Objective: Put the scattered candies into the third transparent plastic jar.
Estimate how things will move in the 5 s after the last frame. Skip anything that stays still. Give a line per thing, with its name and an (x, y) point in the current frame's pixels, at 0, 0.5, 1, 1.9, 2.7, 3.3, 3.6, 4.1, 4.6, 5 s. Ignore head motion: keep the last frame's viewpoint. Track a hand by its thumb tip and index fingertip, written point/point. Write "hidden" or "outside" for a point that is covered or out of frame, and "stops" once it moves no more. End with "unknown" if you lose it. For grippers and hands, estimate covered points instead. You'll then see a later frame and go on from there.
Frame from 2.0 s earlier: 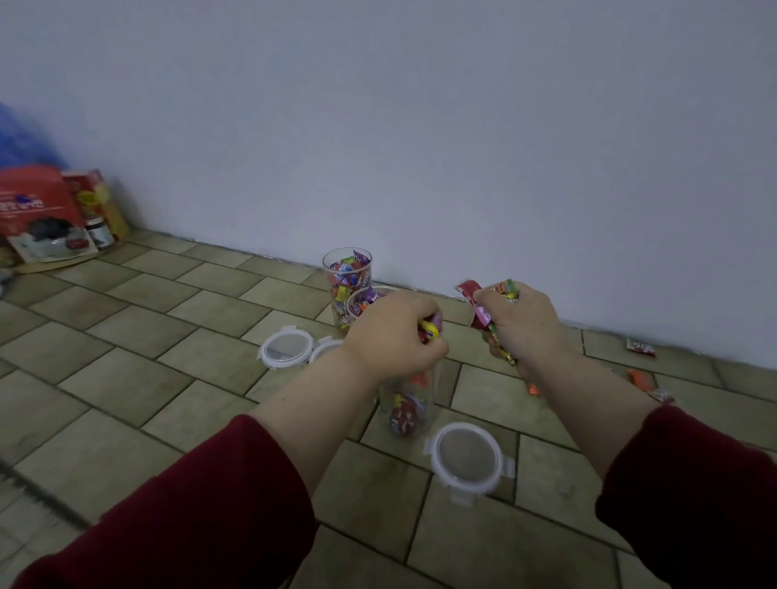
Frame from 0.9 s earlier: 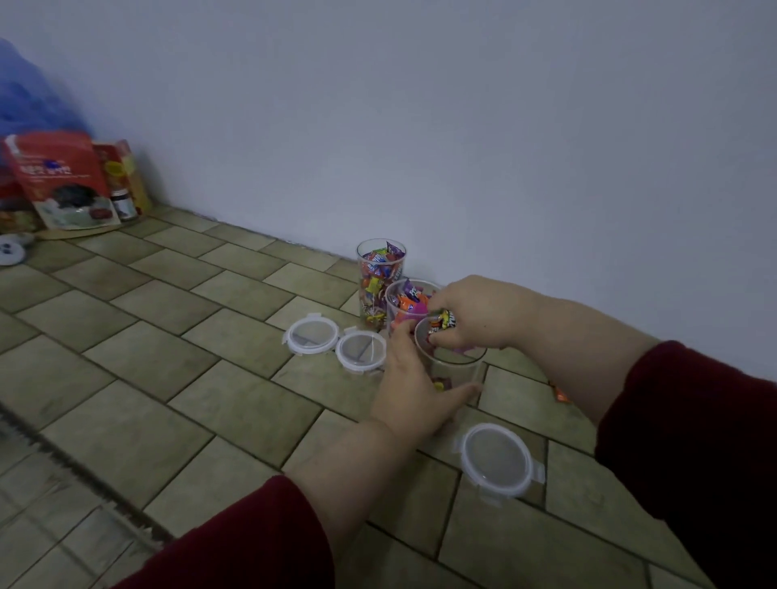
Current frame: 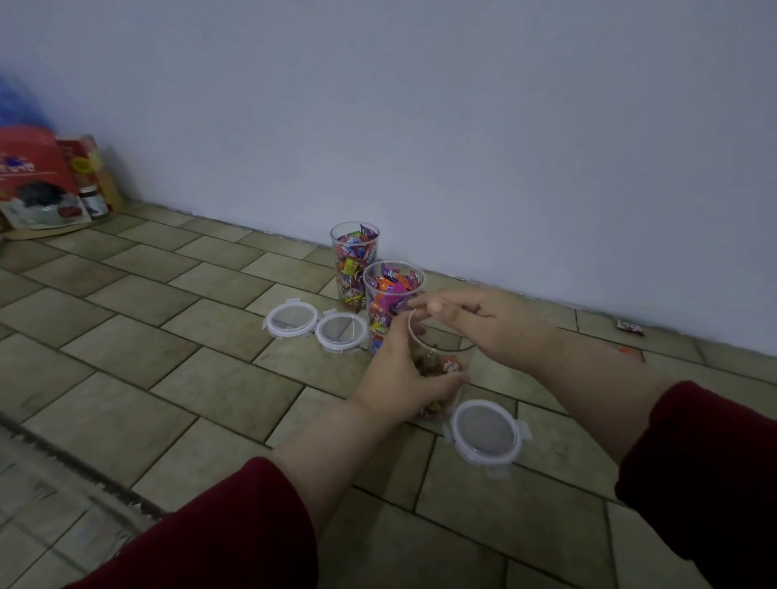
handful of wrapped candies: hidden (644, 405) (644, 405) (580, 375) hidden hidden (547, 323) (447, 373) hidden hidden
handful of wrapped candies: hidden (637, 364) (637, 364) (624, 371) (638, 371) (630, 404) (579, 337) (504, 297) (446, 303) (448, 344)
left hand: (466, 375)/(430, 314) (529, 416)/(509, 384) (695, 453)/(625, 368) (605, 369)/(575, 354) (593, 369)/(577, 369) (627, 396)/(595, 392) (580, 311)/(544, 320) (492, 314)/(475, 307) (471, 356)/(426, 289) (470, 358)/(426, 290)
right hand: (430, 303)/(410, 309) (593, 439)/(580, 434) (736, 449)/(761, 424) (619, 333)/(610, 327) (623, 373)/(614, 351) (625, 397)/(633, 405) (567, 324)/(572, 341) (511, 257)/(524, 275) (434, 272)/(444, 290) (477, 273)/(453, 289)

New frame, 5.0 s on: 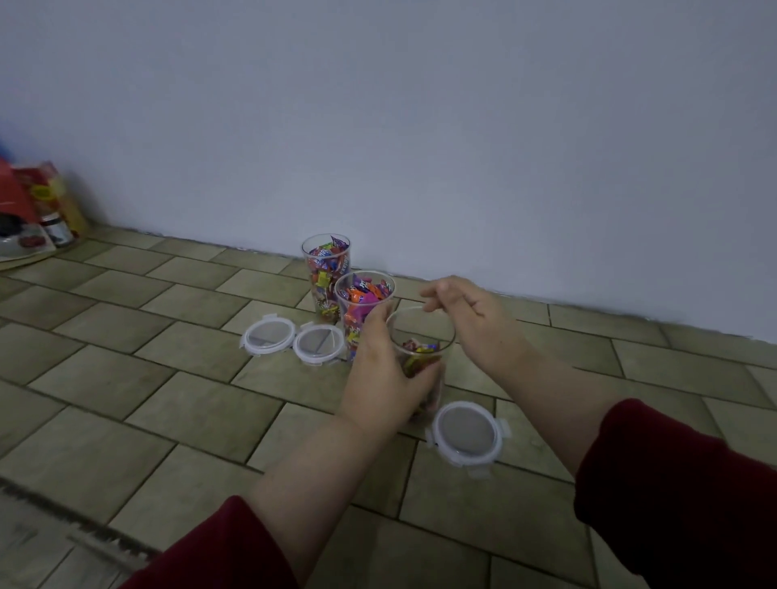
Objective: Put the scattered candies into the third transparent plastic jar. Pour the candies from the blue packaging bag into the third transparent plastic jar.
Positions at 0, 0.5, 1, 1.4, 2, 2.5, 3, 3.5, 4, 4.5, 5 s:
blue candy bag: outside outside outside outside (605, 408) (592, 409) (591, 411) (587, 409) (585, 410) (581, 406) (595, 379)
left hand: (442, 362)/(395, 299) (653, 461)/(645, 454) outside outside (566, 390)/(575, 403) (591, 396)/(587, 403) (588, 412)/(591, 408) (582, 408)/(583, 415) (569, 397)/(563, 416) (564, 387)/(562, 407) (557, 358)/(552, 373)
right hand: (441, 280)/(419, 296) (685, 412)/(678, 433) outside outside (592, 441)/(605, 385) (595, 365)/(602, 379) (593, 381)/(597, 391) (589, 393)/(577, 396) (588, 392)/(582, 401) (597, 383)/(612, 396) (570, 436)/(578, 348)

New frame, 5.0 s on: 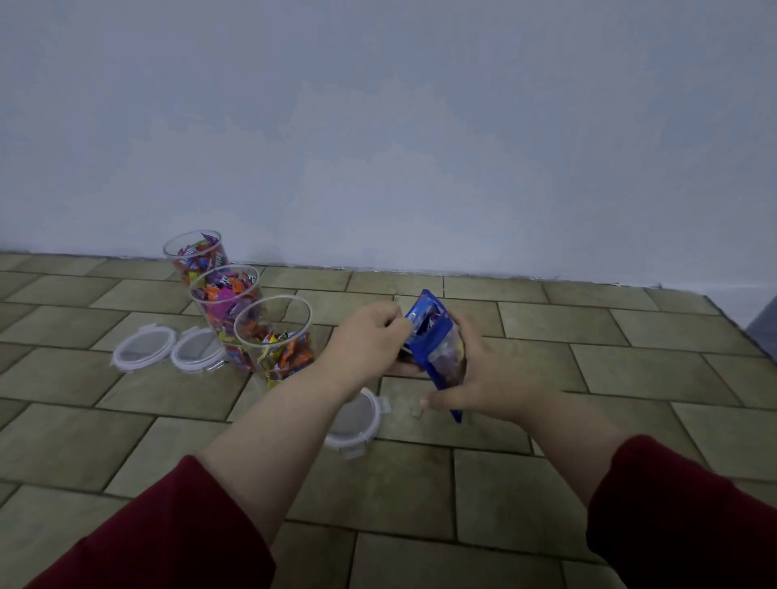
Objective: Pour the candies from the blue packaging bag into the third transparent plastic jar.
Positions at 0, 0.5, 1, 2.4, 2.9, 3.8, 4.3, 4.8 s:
blue candy bag: (437, 344) (399, 317) (301, 270) (276, 261) (278, 257) (292, 251) (288, 240) (287, 247)
left hand: (407, 328)/(404, 344) (361, 311)/(371, 293) (232, 257)/(260, 255) (227, 301)/(233, 304) (228, 301)/(233, 308) (234, 302)/(241, 310) stops
right hand: (426, 401)/(434, 316) (403, 352)/(397, 303) (326, 279)/(324, 239) (319, 238)/(306, 235) (317, 230)/(319, 224) (315, 275)/(314, 273) (312, 264)/(320, 260) (305, 269)/(309, 264)

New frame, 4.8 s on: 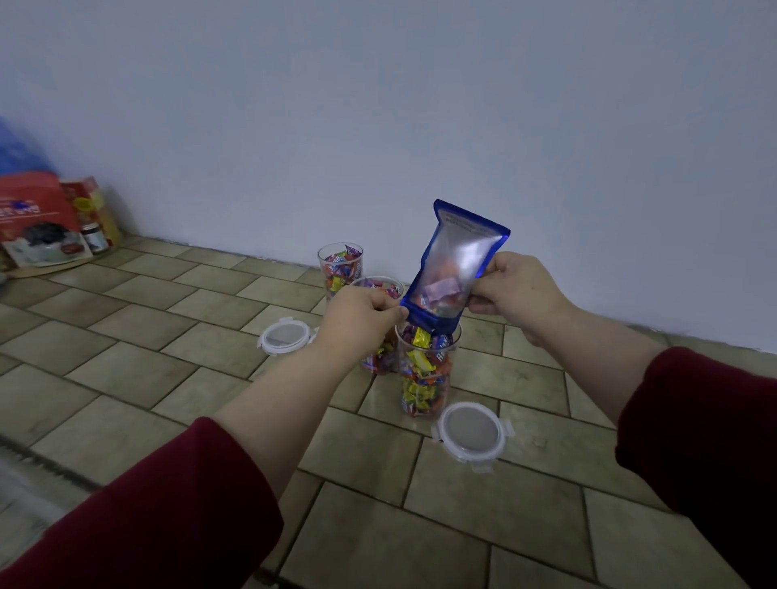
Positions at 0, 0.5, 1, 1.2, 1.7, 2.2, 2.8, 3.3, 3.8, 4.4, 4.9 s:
blue candy bag: (454, 266) (451, 259) (452, 261) (454, 253) (453, 261) (454, 257) (456, 254) (455, 245) (453, 249) (451, 253) (460, 230)
left hand: (402, 307)/(403, 316) (401, 301)/(404, 311) (401, 304)/(402, 313) (399, 296)/(400, 307) (405, 305)/(405, 316) (405, 300)/(405, 309) (409, 300)/(411, 308) (402, 293)/(405, 303) (405, 297)/(406, 308) (405, 300)/(405, 308) (400, 271)/(405, 279)
right hand: (465, 288)/(471, 284) (473, 281)/(476, 278) (468, 283)/(472, 279) (480, 273)/(478, 270) (470, 280)/(466, 273) (479, 273)/(471, 265) (476, 273)/(469, 265) (482, 263)/(476, 256) (480, 265)/(474, 258) (476, 270)/(468, 267) (479, 255)/(479, 255)

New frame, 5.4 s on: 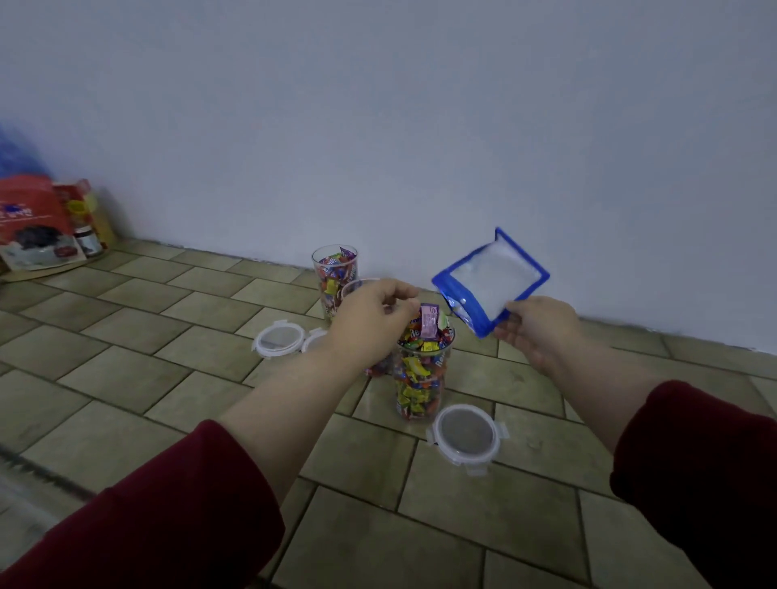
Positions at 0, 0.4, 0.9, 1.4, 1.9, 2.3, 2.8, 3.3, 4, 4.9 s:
blue candy bag: (490, 281) (488, 376) (486, 370) (495, 368) (496, 434) (370, 514) outside outside outside outside
left hand: (415, 298)/(416, 292) (417, 317)/(428, 277) (437, 338)/(435, 326) (429, 349)/(436, 318) (374, 454)/(363, 428) (330, 492)/(329, 508) outside outside outside outside
right hand: (506, 308)/(505, 301) (507, 389)/(504, 380) (503, 384)/(502, 373) (507, 387)/(507, 385) (523, 450)/(522, 445) (406, 511)/(407, 506) (157, 561)/(155, 531) (56, 498)/(35, 452) (45, 539)/(24, 505) (73, 550)/(43, 525)

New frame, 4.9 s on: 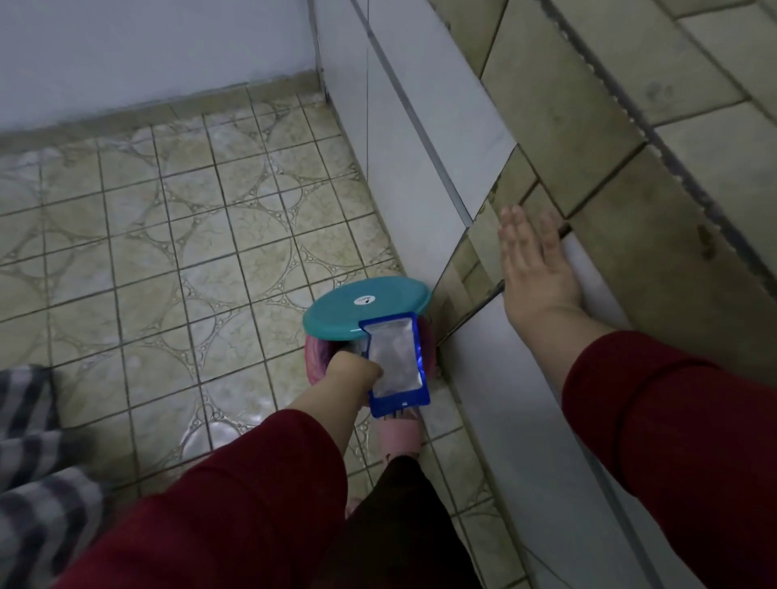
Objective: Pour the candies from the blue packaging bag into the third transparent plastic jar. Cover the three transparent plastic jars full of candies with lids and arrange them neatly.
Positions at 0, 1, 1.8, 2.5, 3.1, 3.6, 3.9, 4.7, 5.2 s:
left hand: (380, 376)/(371, 366) (392, 343)/(394, 343) outside outside unknown
right hand: (506, 270)/(498, 221) (515, 271)/(508, 226) outside outside unknown

